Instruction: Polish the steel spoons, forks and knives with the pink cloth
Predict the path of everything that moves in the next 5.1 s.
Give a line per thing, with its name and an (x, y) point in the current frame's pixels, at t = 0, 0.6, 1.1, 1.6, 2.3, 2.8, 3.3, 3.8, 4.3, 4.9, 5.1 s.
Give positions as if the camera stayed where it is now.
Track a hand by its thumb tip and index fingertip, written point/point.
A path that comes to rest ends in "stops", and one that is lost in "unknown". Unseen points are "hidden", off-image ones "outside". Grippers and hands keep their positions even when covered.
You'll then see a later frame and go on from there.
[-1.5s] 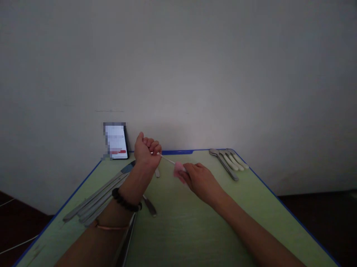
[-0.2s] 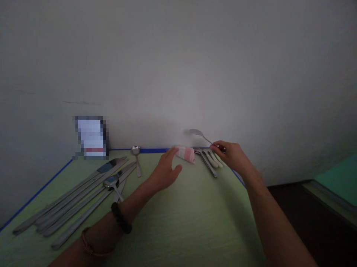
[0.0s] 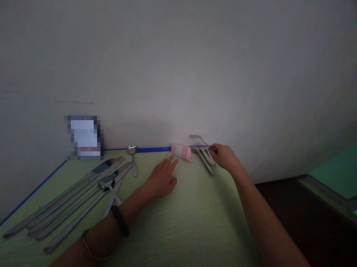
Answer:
pink and white cloth: (182, 152) (186, 156) (185, 170) (183, 170) (183, 170) (183, 170) (184, 170) (177, 165) (171, 167) (165, 168) (152, 177)
steel spoon: (204, 143) (207, 147) (206, 156) (203, 158) (203, 157) (203, 156) (203, 156) (204, 160) stops
steel spoon: (112, 191) (112, 191) (112, 191) (112, 191) (112, 191) (112, 191) (112, 191) (112, 191) (115, 201) (136, 199) (136, 199)
steel table knife: (92, 206) (92, 206) (92, 206) (92, 206) (92, 206) (92, 206) (92, 206) (92, 206) (92, 206) (95, 224) (96, 224)
left hand: (173, 178)/(177, 160) (183, 160)/(182, 156) (182, 175)/(180, 174) (179, 177)/(179, 173) (179, 177)/(178, 173) (180, 177)/(179, 173) (180, 177)/(179, 173) (141, 174)/(146, 167) (137, 195)/(127, 197) (111, 207)/(103, 207) (106, 215)/(98, 221)
right hand: (211, 149)/(209, 151) (213, 153)/(212, 155) (211, 156)/(211, 158) (208, 159)/(208, 160) (206, 162)/(208, 162) (206, 161)/(209, 162) (204, 158)/(207, 158) (164, 175)/(164, 169) (169, 173)/(167, 166) (162, 177)/(159, 172) (150, 192)/(142, 185)

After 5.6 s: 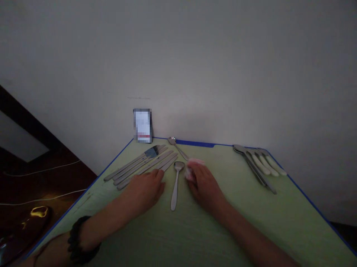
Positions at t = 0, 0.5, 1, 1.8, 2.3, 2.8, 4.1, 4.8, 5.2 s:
pink and white cloth: (194, 167) (209, 159) (207, 165) (208, 161) (208, 158) (202, 163) (206, 165) (212, 159) (210, 160)
steel spoon: (176, 184) (187, 181) (188, 170) (185, 168) (189, 167) (190, 174) (194, 179) (200, 177) (199, 176)
steel table knife: (150, 185) (154, 176) stops
left hand: (164, 181)/(161, 180) (190, 175)/(188, 184) (191, 172)/(191, 174) (186, 169)/(187, 170) (186, 169)/(189, 167) (192, 177)/(189, 185) (193, 187)/(192, 193) (193, 192)/(186, 201) (193, 192)/(186, 200)
right hand: (191, 176)/(187, 167) (212, 160)/(216, 164) (207, 167)/(206, 159) (212, 157)/(211, 152) (222, 152)/(213, 151) (206, 162)/(203, 158) (206, 162)/(203, 162) (220, 153)/(214, 153) (215, 155)/(209, 154)

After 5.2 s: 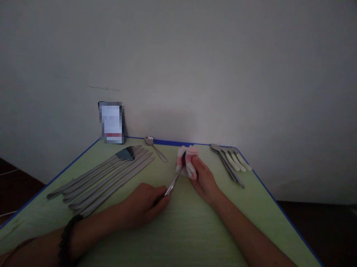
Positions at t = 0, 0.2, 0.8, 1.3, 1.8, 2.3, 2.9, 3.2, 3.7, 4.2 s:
pink and white cloth: (187, 161) (188, 161) (192, 162) (189, 162) (184, 160) (183, 159) (180, 165) (183, 166) (187, 160) (185, 162)
steel spoon: (176, 179) (177, 180) (178, 175) (175, 173) (173, 171) (168, 174) (169, 183) (173, 183) (172, 181) (172, 180)
left hand: (169, 197)/(161, 206) (169, 201)/(159, 209) (169, 194)/(162, 206) (166, 188)/(173, 176) (166, 191)/(172, 171) (163, 175)/(166, 181) (164, 190)/(168, 197) (164, 192)/(168, 200) (166, 193)/(168, 202) (166, 197)/(170, 202)
right hand: (193, 155)/(187, 155) (190, 158)/(185, 157) (198, 151)/(186, 152) (196, 152)/(188, 154) (186, 161)/(183, 158) (193, 160)/(181, 153) (179, 168)/(181, 157) (182, 163)/(182, 167) (192, 156)/(186, 164) (183, 163)/(181, 166)

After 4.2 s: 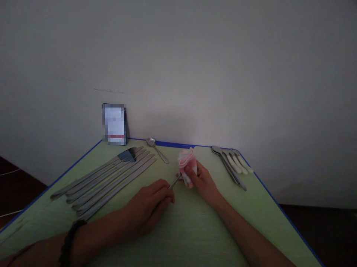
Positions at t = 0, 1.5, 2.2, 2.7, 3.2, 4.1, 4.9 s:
pink and white cloth: (187, 165) (192, 163) (196, 160) (198, 162) (190, 170) (192, 170) (204, 169)
steel spoon: (175, 182) (181, 181) (181, 177) (181, 182) (181, 181) (180, 185) (185, 183)
left hand: (168, 199)/(172, 204) (170, 210)/(186, 201) (168, 197)/(181, 192) (164, 208)/(179, 212) (163, 207)/(178, 210) (159, 214)/(165, 227) (170, 193)/(178, 187)
right hand: (185, 165)/(183, 168) (200, 158)/(190, 173) (194, 160)/(191, 168) (195, 161)/(190, 168) (189, 165)/(184, 176) (190, 163)/(191, 181) (199, 179)/(201, 182)

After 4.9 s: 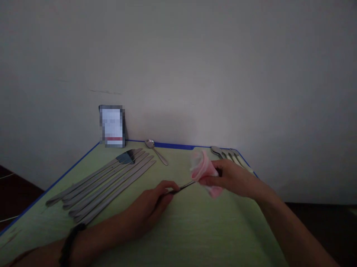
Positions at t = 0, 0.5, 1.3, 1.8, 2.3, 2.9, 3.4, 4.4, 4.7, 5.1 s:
pink and white cloth: (204, 171) (191, 170) (188, 190) (191, 165) (181, 171) (194, 162) (188, 171) (207, 177) (193, 205) (196, 155)
steel spoon: (186, 185) (177, 183) (177, 194) (179, 177) (178, 177) (179, 180) (181, 176) (185, 183) (179, 199) (180, 168)
left hand: (170, 195)/(178, 190) (170, 191)/(167, 203) (170, 197)/(168, 206) (169, 185)/(169, 197) (174, 184)/(174, 197) (173, 193)/(177, 197) (172, 190)/(173, 199) (170, 188)/(168, 199) (172, 197)/(168, 209) (161, 172)/(164, 181)
right hand: (199, 181)/(201, 184) (197, 171)/(190, 161) (193, 188)/(191, 195) (192, 161)/(187, 166) (185, 168)/(171, 183) (195, 160)/(189, 161) (187, 166)/(183, 170) (215, 181)/(208, 185) (202, 200)/(200, 212) (200, 157)/(193, 159)

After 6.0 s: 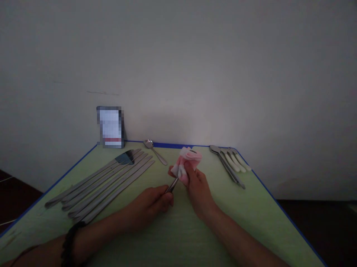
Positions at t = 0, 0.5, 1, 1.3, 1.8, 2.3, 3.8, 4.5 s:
pink and white cloth: (186, 164) (186, 168) (193, 162) (197, 162) (190, 166) (195, 161) (174, 186) (188, 175)
steel spoon: (178, 178) (179, 180) (181, 179) (182, 175) (185, 171) (192, 168) (171, 193) (173, 186)
left hand: (173, 195)/(168, 207) (173, 196)/(167, 209) (174, 194)/(173, 204) (169, 188)/(172, 198) (171, 188)/(168, 201) (169, 181)/(164, 197) (171, 188)/(172, 201) (169, 189)/(165, 202)
right hand: (185, 162)/(175, 169) (184, 162)/(180, 179) (194, 156)/(185, 163) (198, 154)/(189, 159) (190, 161)/(180, 170) (191, 157)/(184, 169) (176, 184)/(168, 178) (193, 175)/(184, 171)

